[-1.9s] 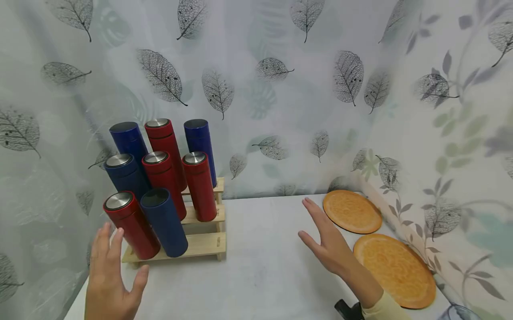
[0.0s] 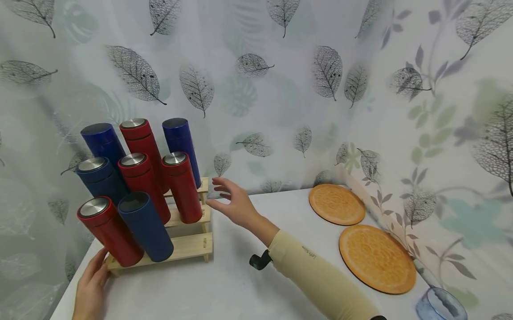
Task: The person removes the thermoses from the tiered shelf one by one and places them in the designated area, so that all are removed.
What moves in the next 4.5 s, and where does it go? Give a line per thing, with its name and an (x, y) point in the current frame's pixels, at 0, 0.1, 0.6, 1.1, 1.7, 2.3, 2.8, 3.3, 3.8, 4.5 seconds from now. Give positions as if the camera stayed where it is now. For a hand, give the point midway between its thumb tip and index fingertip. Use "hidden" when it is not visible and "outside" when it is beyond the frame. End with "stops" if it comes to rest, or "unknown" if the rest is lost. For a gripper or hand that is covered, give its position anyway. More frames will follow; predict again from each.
red thermos with silver lid: (183, 188) (183, 188) (183, 188) (183, 188) (182, 188) (186, 188) (194, 185) (207, 179) (220, 177) (239, 183)
right hand: (211, 190) (209, 191) (198, 190) (193, 192) (189, 194) (192, 194) (200, 189) (213, 185) (225, 182) (242, 187)

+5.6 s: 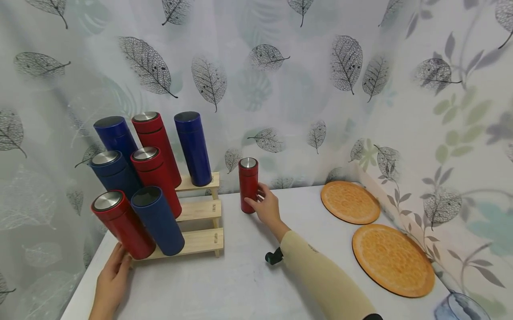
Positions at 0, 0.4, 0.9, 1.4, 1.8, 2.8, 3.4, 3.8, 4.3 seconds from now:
right hand: (253, 190) (252, 190) (255, 189) (257, 182) (244, 186) (192, 208) (180, 217) (175, 219) (170, 221)

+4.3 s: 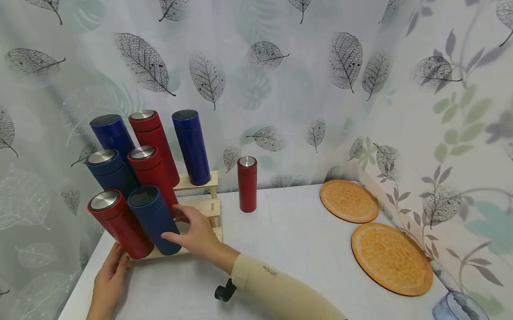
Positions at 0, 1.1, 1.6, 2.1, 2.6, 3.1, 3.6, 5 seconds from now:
matte navy thermos with black top: (155, 220) (155, 221) (158, 220) (163, 220) (173, 217) (186, 213) (198, 211) (232, 201)
right hand: (168, 221) (165, 226) (167, 225) (170, 223) (180, 222) (193, 218) (203, 215) (236, 206)

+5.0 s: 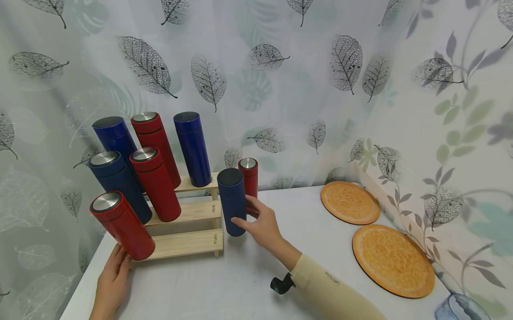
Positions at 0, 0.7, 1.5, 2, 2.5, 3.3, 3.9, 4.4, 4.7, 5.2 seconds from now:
matte navy thermos with black top: (233, 203) (250, 196) (265, 186) (271, 183) stops
right hand: (237, 207) (254, 201) (270, 190) (275, 187) (274, 188) (276, 188) (276, 188) (277, 194) stops

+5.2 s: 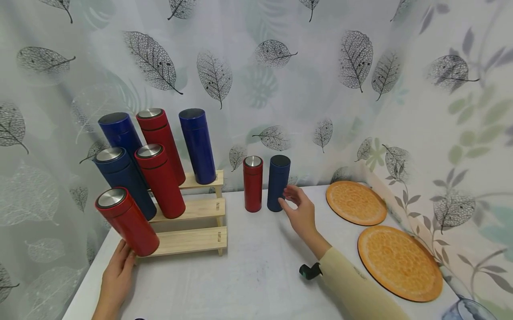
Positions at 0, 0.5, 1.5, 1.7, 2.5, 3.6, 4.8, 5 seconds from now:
right hand: (285, 193) (276, 192) (244, 184) (239, 181) (236, 174) (227, 166) (209, 154) (207, 154)

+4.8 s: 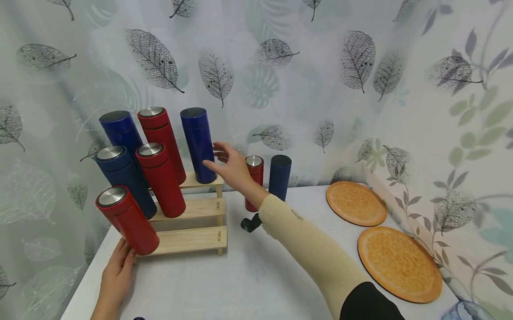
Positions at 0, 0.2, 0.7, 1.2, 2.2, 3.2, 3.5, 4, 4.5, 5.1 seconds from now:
glossy royal blue thermos: (200, 146) (200, 146) (199, 146) (199, 146) (200, 147) (209, 153) (216, 158) (228, 162) (242, 165) (258, 170)
right hand: (210, 153) (208, 153) (206, 153) (205, 153) (206, 154) (215, 160) (221, 165) (233, 169) (246, 172) (263, 176)

